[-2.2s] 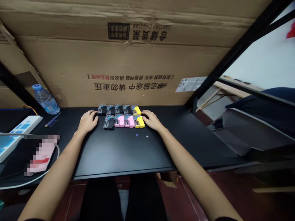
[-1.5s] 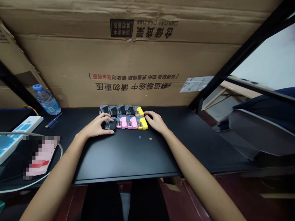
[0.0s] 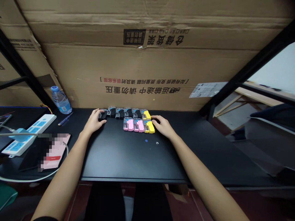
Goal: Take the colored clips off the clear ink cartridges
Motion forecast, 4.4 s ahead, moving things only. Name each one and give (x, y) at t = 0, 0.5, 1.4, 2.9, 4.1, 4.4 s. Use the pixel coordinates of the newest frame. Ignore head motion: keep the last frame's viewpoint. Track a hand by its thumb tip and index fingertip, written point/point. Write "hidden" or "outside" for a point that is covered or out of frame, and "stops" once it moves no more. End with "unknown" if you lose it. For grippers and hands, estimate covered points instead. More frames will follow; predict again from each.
clear cartridge with pink clip: (129, 125) (129, 125) (125, 127) hidden (117, 122) (117, 122)
clear cartridge body: (146, 126) (146, 126) (141, 127) (128, 123) (129, 129) (131, 130)
yellow clip: (151, 127) (151, 127) (146, 129) (139, 123) (132, 120) (133, 120)
left hand: (105, 120)/(104, 112) (104, 118)/(105, 112) (129, 130)/(133, 125) (130, 123)/(129, 114) (132, 125)/(131, 117) (134, 128)/(133, 118)
right hand: (153, 120)/(149, 118) (153, 120)/(149, 117) (144, 123)/(143, 121) (140, 126)/(140, 113) (135, 128)/(130, 123) (136, 128)/(130, 122)

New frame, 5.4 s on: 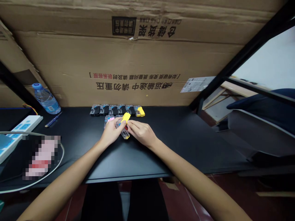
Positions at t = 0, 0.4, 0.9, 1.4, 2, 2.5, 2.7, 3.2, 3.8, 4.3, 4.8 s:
clear cartridge body: (124, 130) (123, 130) (122, 131) (122, 127) (124, 127) (123, 128) (123, 128) (121, 126) (119, 125) stops
yellow clip: (126, 118) (126, 118) (126, 118) (126, 116) (127, 117) (128, 119) (128, 119) (131, 122) (128, 123) stops
left hand: (126, 121)/(127, 119) (126, 122)/(127, 119) (125, 122)/(127, 120) (125, 121)/(126, 117) (126, 122)/(127, 118) (126, 124)/(128, 119) (126, 124)/(128, 119) (123, 117)/(123, 117) (120, 116)/(122, 117) (119, 116)/(122, 117) (118, 112)/(119, 115)
right hand: (128, 127)/(125, 125) (128, 127)/(126, 127) (128, 126)/(126, 127) (126, 123)/(127, 122) (127, 124)/(131, 122) (127, 125)/(131, 124) (127, 125)/(131, 125) (130, 122)/(128, 119) (127, 127)/(124, 119) stops

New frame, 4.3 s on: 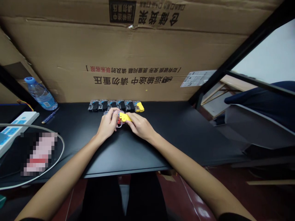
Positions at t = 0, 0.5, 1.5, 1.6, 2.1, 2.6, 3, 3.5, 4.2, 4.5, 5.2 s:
clear cartridge with pink clip: hidden hidden (102, 117) (100, 118) (91, 118) stops
clear cartridge body: (118, 120) (117, 119) (122, 117) (123, 117) (128, 127) (125, 120) stops
yellow clip: (125, 117) (126, 117) (129, 114) (130, 114) (134, 111) (127, 118) (130, 113) (129, 117) (126, 117) (131, 115) (133, 121)
left hand: (118, 111)/(121, 112) (117, 107)/(118, 111) (124, 117)/(119, 122) (124, 117)/(118, 122) (128, 125)/(126, 122) (110, 118)/(116, 118) (122, 115)/(123, 116) (124, 119)/(124, 125) (125, 121)/(122, 125) (121, 119)/(119, 122) (127, 124)/(126, 127)
right hand: (128, 121)/(123, 114) (129, 120)/(124, 114) (130, 114)/(127, 117) (131, 113)/(128, 116) (134, 111)/(132, 114) (129, 120)/(127, 119) (130, 117)/(128, 111) (127, 122)/(125, 113) (125, 122)/(122, 113) (128, 118)/(126, 110) (130, 118)/(133, 121)

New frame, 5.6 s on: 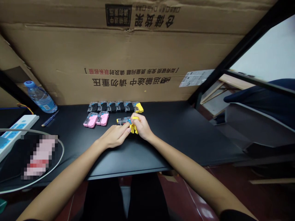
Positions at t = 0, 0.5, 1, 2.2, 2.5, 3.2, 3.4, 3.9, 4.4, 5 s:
yellow clip: (134, 125) (133, 126) (134, 125) (135, 129) (135, 128) (139, 122) (143, 118) (140, 119) (139, 119) (140, 114)
small yellow disc: hidden hidden hidden hidden hidden hidden (109, 114) (106, 119) hidden hidden
left hand: (130, 129)/(129, 133) (129, 131)/(131, 132) (130, 129)/(132, 130) (133, 135)/(130, 141) (133, 133)/(129, 139) (123, 115)/(119, 123) (112, 113)/(109, 115) (111, 114)/(109, 112) (108, 111)/(104, 117) (111, 111)/(110, 117)
right hand: (131, 120)/(133, 123) (129, 121)/(132, 125) (131, 120)/(134, 123) (130, 131)/(134, 130) (130, 130)/(133, 129) (135, 121)/(138, 121) (140, 115)/(142, 117) (137, 116)/(139, 118) (137, 117)/(138, 118) (137, 114)/(139, 113)

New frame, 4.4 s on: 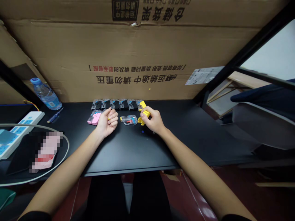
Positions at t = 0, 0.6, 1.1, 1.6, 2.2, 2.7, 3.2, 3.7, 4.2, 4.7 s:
yellow clip: (144, 117) (144, 112) (141, 112) (144, 116) hidden hidden (142, 118) (142, 118) (142, 118) (145, 121)
small yellow disc: hidden hidden hidden (112, 119) (120, 124) (124, 122) (147, 107) (147, 111) (153, 112) (142, 117)
left hand: (111, 108)/(108, 115) (115, 108)/(114, 115) (113, 108)/(113, 114) (115, 110)/(118, 112) (118, 107)/(126, 116) (121, 109)/(130, 115) (130, 121)/(129, 121) (129, 125)/(126, 125) (129, 125)/(126, 125) (129, 128)/(127, 122)
right hand: (141, 115)/(142, 116) (141, 112)/(143, 111) (142, 114)/(146, 113) (146, 119)/(149, 119) (123, 127)/(121, 121) (125, 123)/(124, 123) (145, 109)/(145, 110) (147, 112)/(147, 114) (152, 113)/(152, 114) (142, 118)/(140, 119)

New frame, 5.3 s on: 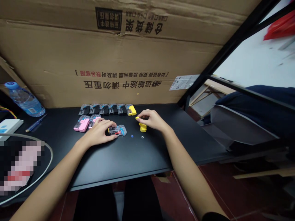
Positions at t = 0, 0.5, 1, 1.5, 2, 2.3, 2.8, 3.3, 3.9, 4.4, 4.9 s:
small yellow disc: (137, 118) (128, 119) (129, 120) (129, 120) (129, 120) (129, 120) hidden hidden hidden hidden hidden
clear cartridge with yellow clip: (131, 110) (131, 110) (132, 109) (134, 110) (135, 104) (133, 103) (113, 117) (116, 120) (114, 122) (116, 116) (119, 114)
left hand: (117, 136)/(116, 129) (117, 136)/(116, 129) (117, 135)/(116, 128) (115, 134)/(115, 128) (116, 130)/(114, 125) (113, 123)/(112, 120) (111, 116)/(111, 111) (108, 115)/(111, 109) (115, 117)/(115, 119) (117, 121)/(117, 113) (117, 125)/(118, 110)
right hand: (137, 120)/(137, 121) (131, 120)/(130, 120) (136, 114)/(132, 112) (135, 115)/(137, 113) (134, 108)/(139, 109) (133, 110)/(138, 107) (114, 124)/(115, 116) (117, 124)/(116, 124) (121, 118)/(120, 116) (120, 120)/(115, 115) (119, 116)/(121, 114)

